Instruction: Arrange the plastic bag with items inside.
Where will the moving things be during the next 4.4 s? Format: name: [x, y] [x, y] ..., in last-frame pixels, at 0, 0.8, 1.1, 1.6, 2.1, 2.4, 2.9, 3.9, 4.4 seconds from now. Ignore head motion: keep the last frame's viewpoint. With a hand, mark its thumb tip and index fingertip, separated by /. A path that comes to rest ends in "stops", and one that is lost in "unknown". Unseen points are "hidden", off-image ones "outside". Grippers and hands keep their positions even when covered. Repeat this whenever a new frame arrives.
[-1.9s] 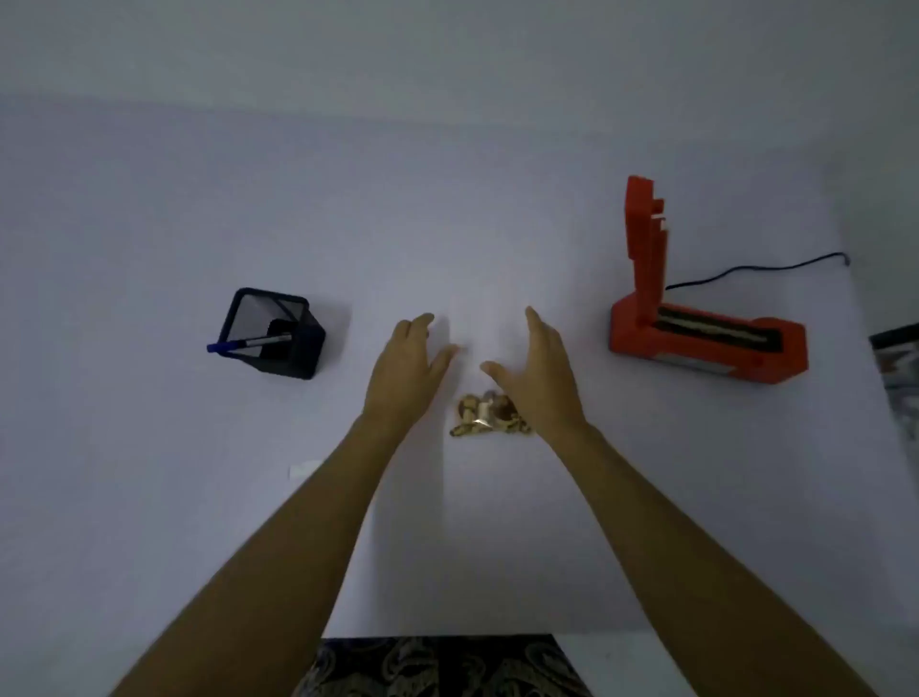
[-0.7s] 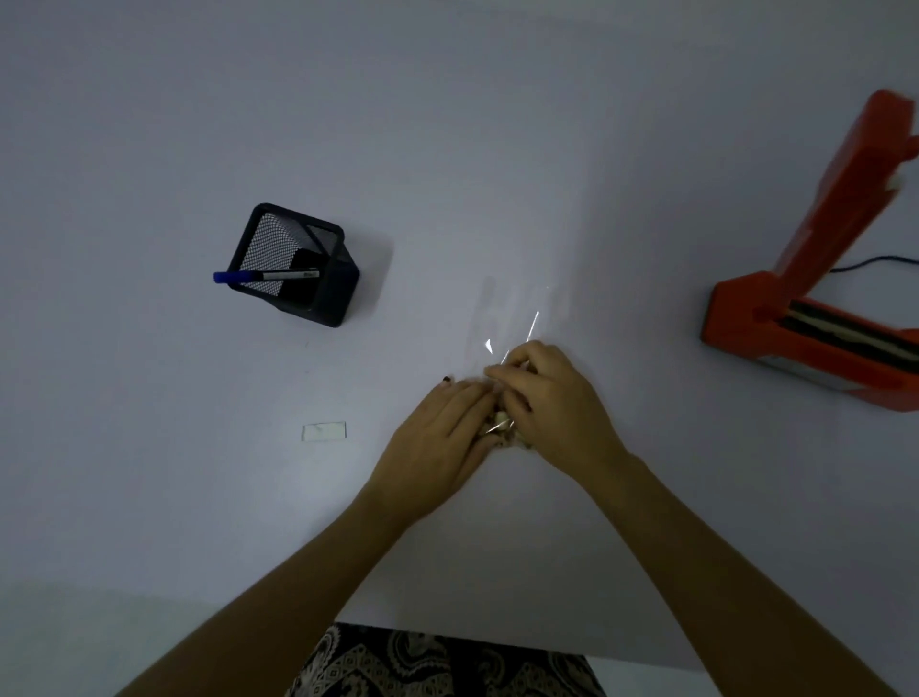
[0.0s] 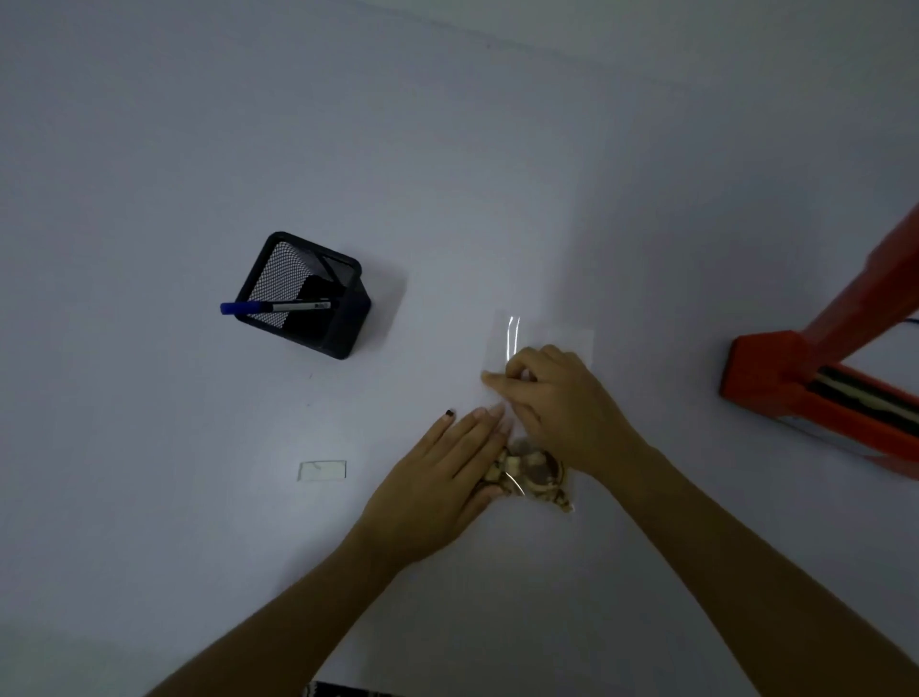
left hand: [498, 482]/[501, 424] [498, 480]/[498, 422] [499, 476]/[499, 419] [510, 478]/[512, 411] [513, 487]/[513, 412] [512, 484]/[511, 414] [513, 480]/[510, 409] [528, 483]/[538, 415] [528, 479]/[536, 416]
right hand: [512, 392]/[491, 374] [516, 417]/[499, 385] [535, 372]/[509, 343] [526, 380]/[509, 338] [524, 351]/[504, 307] [539, 377]/[529, 317] [565, 414]/[548, 360] [545, 421]/[521, 378] [570, 340]/[550, 304]

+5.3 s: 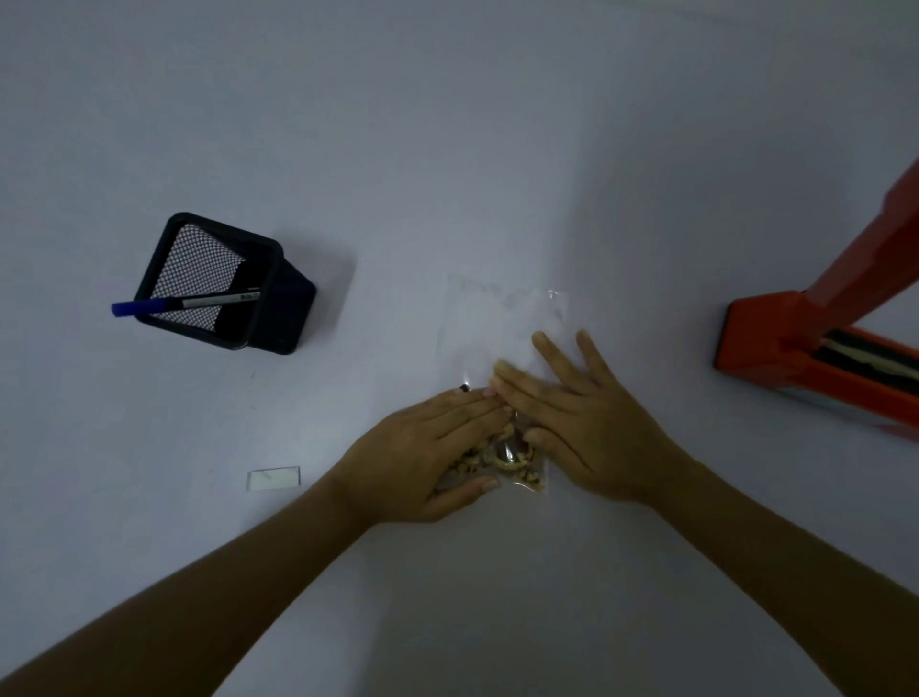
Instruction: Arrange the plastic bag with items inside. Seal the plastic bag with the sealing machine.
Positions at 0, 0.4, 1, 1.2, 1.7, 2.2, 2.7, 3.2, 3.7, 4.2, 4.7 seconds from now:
clear plastic bag of dried pieces: [498, 388] [495, 379] [498, 381] [497, 385] [506, 384] [523, 371] [574, 438] [785, 565] [895, 507] [867, 454] [863, 447]
left hand: [498, 471]/[503, 401] [500, 467]/[507, 394] [498, 469]/[511, 401] [494, 472]/[511, 406] [453, 357]/[409, 313] [496, 370]/[500, 371] [542, 425]/[562, 428] [727, 514]/[761, 546] [856, 453]/[863, 467] [818, 419]/[830, 440] [820, 378]/[818, 407]
right hand: [526, 421]/[501, 373] [551, 368]/[531, 326] [527, 376]/[561, 363] [524, 384]/[541, 385] [527, 382]/[526, 361] [549, 373]/[548, 353] [606, 434]/[585, 430] [815, 543]/[792, 534] outside/[896, 486] [917, 436]/[884, 435] outside/[886, 417]

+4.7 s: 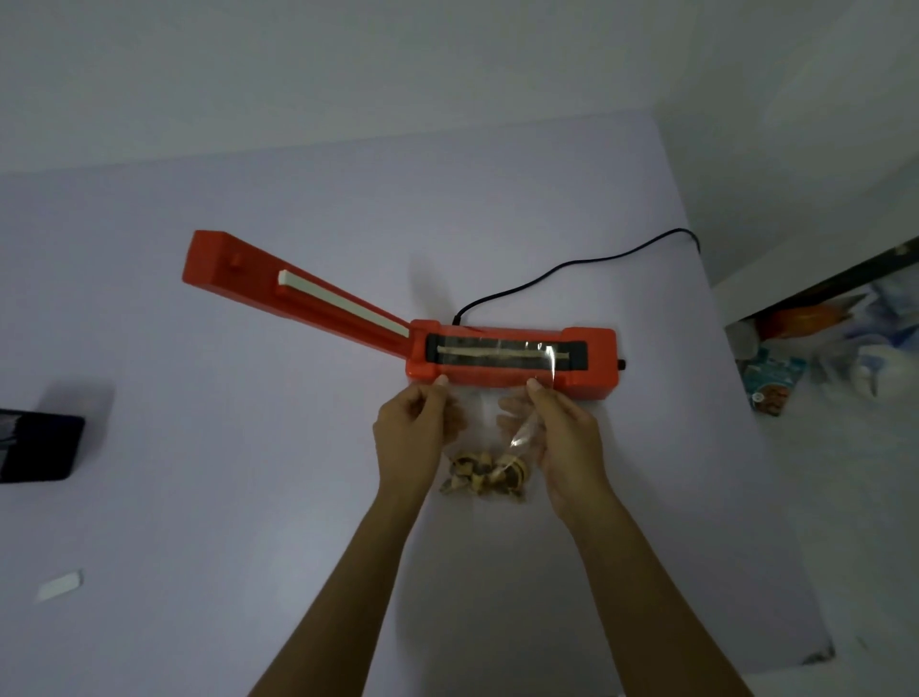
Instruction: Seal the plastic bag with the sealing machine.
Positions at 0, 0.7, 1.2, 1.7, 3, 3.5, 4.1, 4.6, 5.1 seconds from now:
orange heat sealer with hinged arm: [309, 297] [309, 297] [366, 286] [447, 271] [538, 323] [523, 342] stops
right hand: [528, 387]/[513, 392] [531, 385]/[517, 394] [533, 384]/[518, 389] [535, 380]/[522, 391] [533, 379]/[518, 392] [533, 372]/[519, 391] [533, 375]/[521, 390] [566, 399]/[549, 403] [565, 377]/[547, 401]

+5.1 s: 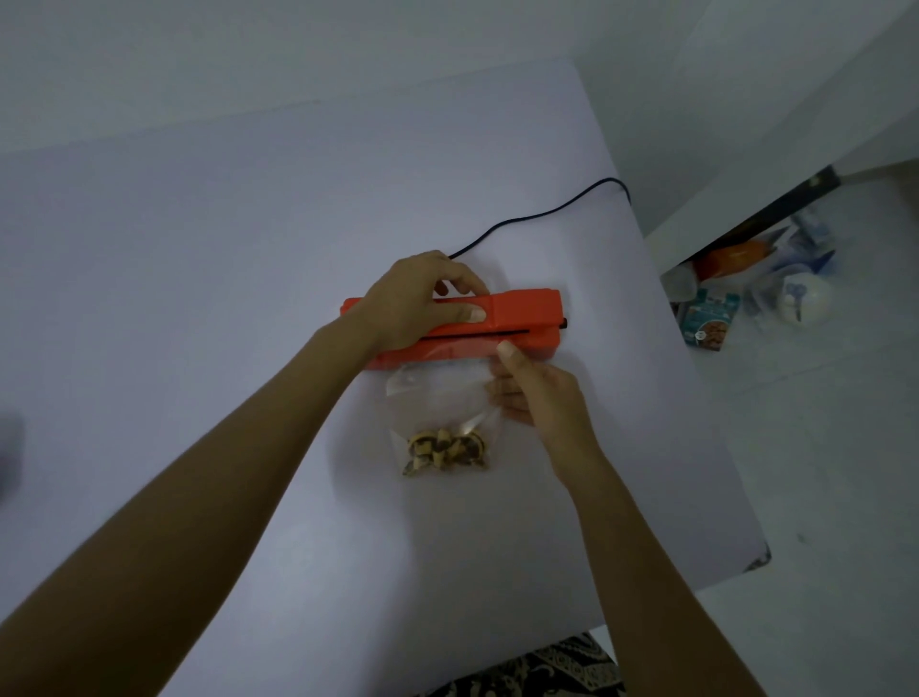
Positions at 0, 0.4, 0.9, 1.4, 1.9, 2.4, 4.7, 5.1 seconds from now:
left hand: [484, 312]/[490, 293] [486, 313]/[488, 292] [389, 399]/[395, 399] [409, 424]/[412, 417] [409, 423]/[412, 417] [409, 422]/[410, 416] [403, 390]/[410, 392] [404, 388]/[411, 390]
right hand: [505, 343]/[491, 370] [553, 310]/[512, 364] [549, 311]/[511, 362] [545, 311]/[507, 365] [541, 307]/[514, 359] [540, 306]/[517, 357] unknown

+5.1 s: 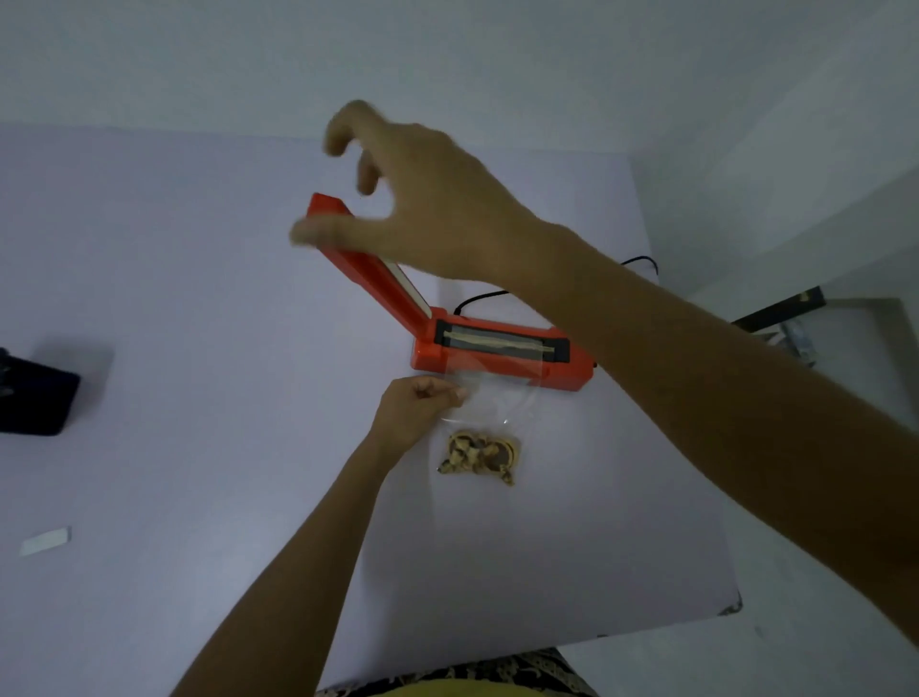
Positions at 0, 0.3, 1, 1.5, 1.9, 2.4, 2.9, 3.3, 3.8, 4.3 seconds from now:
clear plastic bag of dried pieces: [487, 411] [488, 410] [489, 403] [487, 399] [489, 401] [512, 429] [459, 438] [296, 464] [258, 478] [260, 478]
left hand: [460, 389]/[463, 392] [445, 383]/[446, 382] [447, 361]/[438, 306] [448, 360]/[444, 312] [447, 362]/[443, 313] [446, 360]/[441, 311] [376, 397]/[403, 415] [265, 487]/[269, 490] [237, 494]/[217, 496] [241, 490]/[202, 475]

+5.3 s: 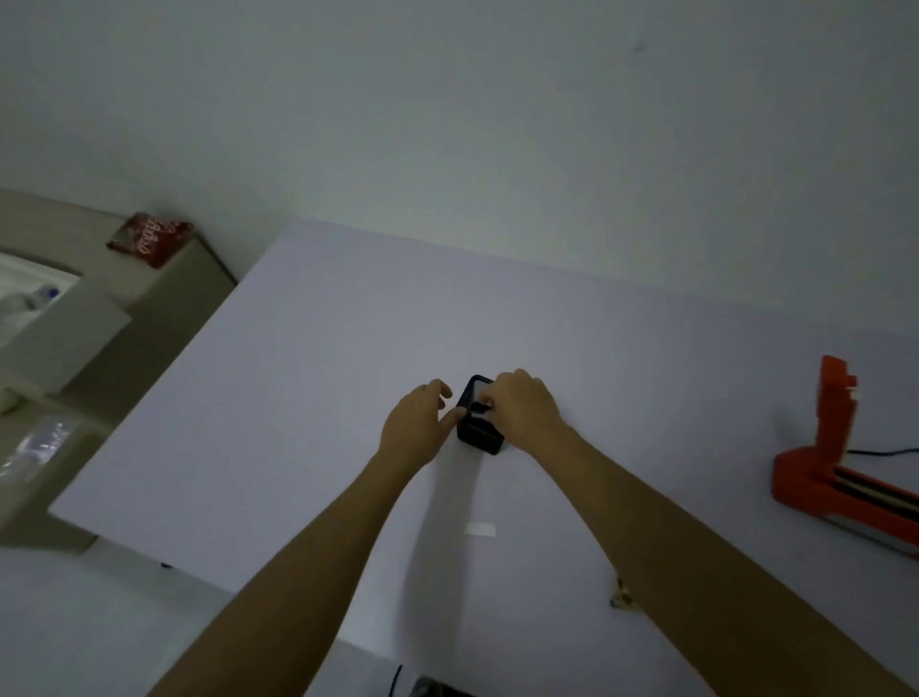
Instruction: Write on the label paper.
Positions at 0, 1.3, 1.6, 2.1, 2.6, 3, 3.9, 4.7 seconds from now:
blue marker pen: [480, 408] [538, 139] [541, 176] [654, 146] [578, 321] [553, 433] [539, 451] [532, 483]
small blue marker cap: hidden hidden hidden hidden [376, 345] [406, 457] stops
small white label paper: [481, 529] [481, 529] [481, 529] [481, 529] [481, 529] [481, 529] [481, 530] [469, 505]
left hand: [461, 406]/[445, 395] [445, 197]/[444, 203] [451, 214]/[440, 256] [373, 243]/[379, 286] [375, 349]/[384, 350] [406, 461]/[405, 449] [479, 529]/[465, 504] [467, 504]/[459, 492]
right hand: [494, 402]/[484, 398] [481, 129]/[475, 168] [488, 163]/[492, 206] [594, 118]/[615, 176] [517, 296]/[514, 298] [509, 418]/[514, 419] [493, 433]/[488, 429] [501, 466]/[487, 469]

